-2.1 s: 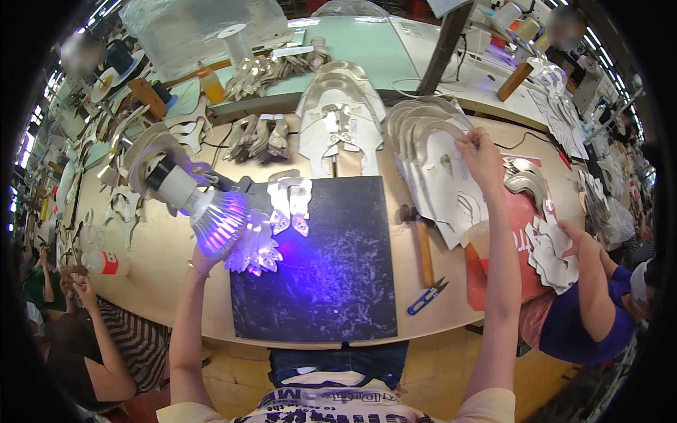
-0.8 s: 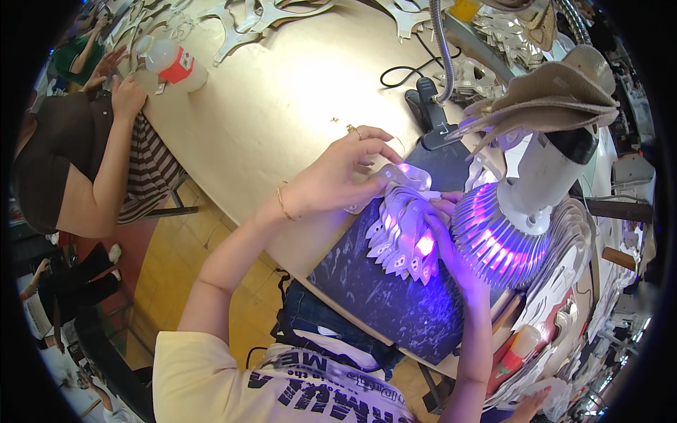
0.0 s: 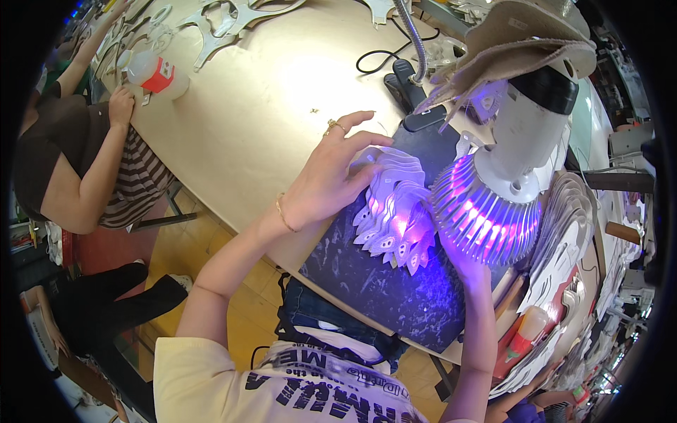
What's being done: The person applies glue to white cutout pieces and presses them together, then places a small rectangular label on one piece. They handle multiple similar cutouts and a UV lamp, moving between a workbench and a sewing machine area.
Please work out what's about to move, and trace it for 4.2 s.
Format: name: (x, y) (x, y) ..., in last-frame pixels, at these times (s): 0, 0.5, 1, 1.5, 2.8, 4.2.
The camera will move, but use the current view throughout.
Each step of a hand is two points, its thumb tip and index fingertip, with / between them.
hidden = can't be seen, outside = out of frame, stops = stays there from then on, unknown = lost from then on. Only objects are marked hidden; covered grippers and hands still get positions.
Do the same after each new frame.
white shoe upper with silver toe: (557, 266) (557, 266) (557, 266) (557, 266) (557, 266) (584, 287)
bunch of silver eyelet cutouts: (395, 209) (397, 213) (395, 218) (399, 220) (397, 203) (414, 215)
silver U-shaped eyelet cutout: hidden hidden hidden hidden (415, 337) (506, 226)
left hand: (376, 169)/(389, 145) (380, 192)/(400, 175) (377, 192)/(391, 173) (390, 204)/(389, 186) (385, 337)/(386, 331) (510, 308)/(533, 299)
right hand: (435, 222)/(443, 200) (430, 229)/(437, 207) (418, 241)/(429, 217) (409, 254)/(422, 231) (414, 189)/(427, 160) (604, 265)/(612, 268)

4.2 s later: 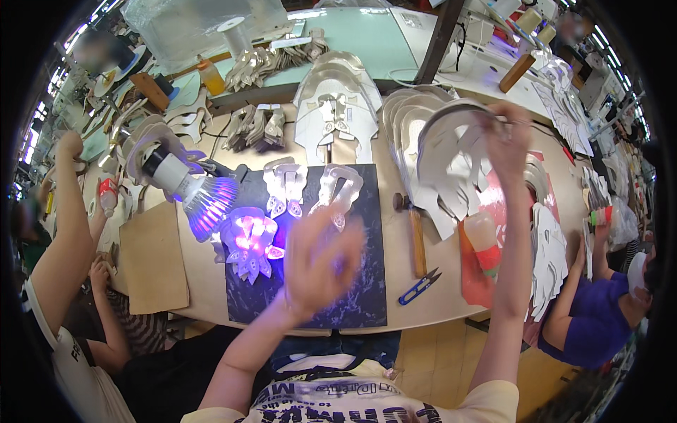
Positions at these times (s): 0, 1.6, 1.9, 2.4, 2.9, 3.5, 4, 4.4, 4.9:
glue squeeze bottle with red band: (483, 243) (483, 243) (483, 243) (483, 243) (482, 236) (464, 250) (400, 245) (376, 252) (363, 251)
white shoe upper with silver toe: (460, 164) (346, 290) (352, 286) (358, 279) stops
white shoe upper with silver toe: (460, 157) (342, 275) (344, 263) (541, 205) (481, 228) stops
left hand: (349, 248)/(345, 226) (363, 349)/(345, 350) (315, 261)/(310, 249) (324, 261)/(315, 245) (328, 271)/(316, 244) (334, 275)/(320, 245) stops
right hand: (479, 117)/(490, 108) (372, 247)/(374, 233) (382, 256)/(384, 249) (559, 206)/(562, 203) (476, 244)/(506, 227) (465, 265)/(491, 233) (391, 247)/(418, 214) (377, 235)/(394, 218) (362, 236)/(379, 221)

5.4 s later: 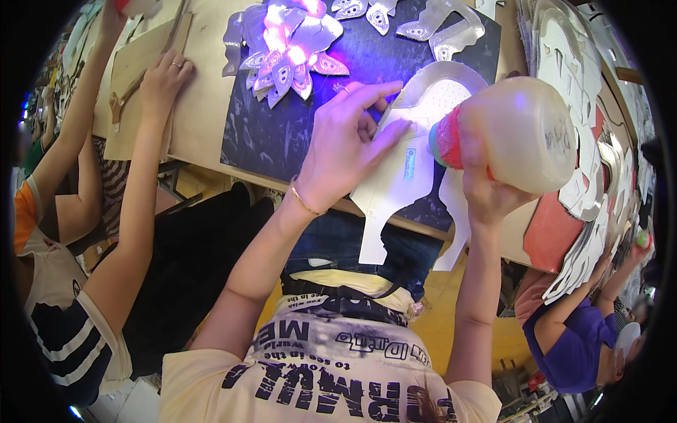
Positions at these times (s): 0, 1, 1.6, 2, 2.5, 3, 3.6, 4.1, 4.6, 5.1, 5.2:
glue squeeze bottle with red band: (506, 135) (532, 135) (499, 117) (492, 132) (489, 184) (527, 125) (508, 117) (538, 110) (563, 124) (542, 117) (543, 124)
right hand: (448, 127)/(479, 105) (505, 123)/(533, 110) (452, 109)/(491, 87) (441, 130)/(492, 100) (437, 175)/(453, 154) (485, 112)/(514, 97) (456, 115)/(490, 91) (484, 92)/(509, 80) (529, 95)/(540, 87) (487, 103)/(512, 87) (488, 107)/(516, 90)

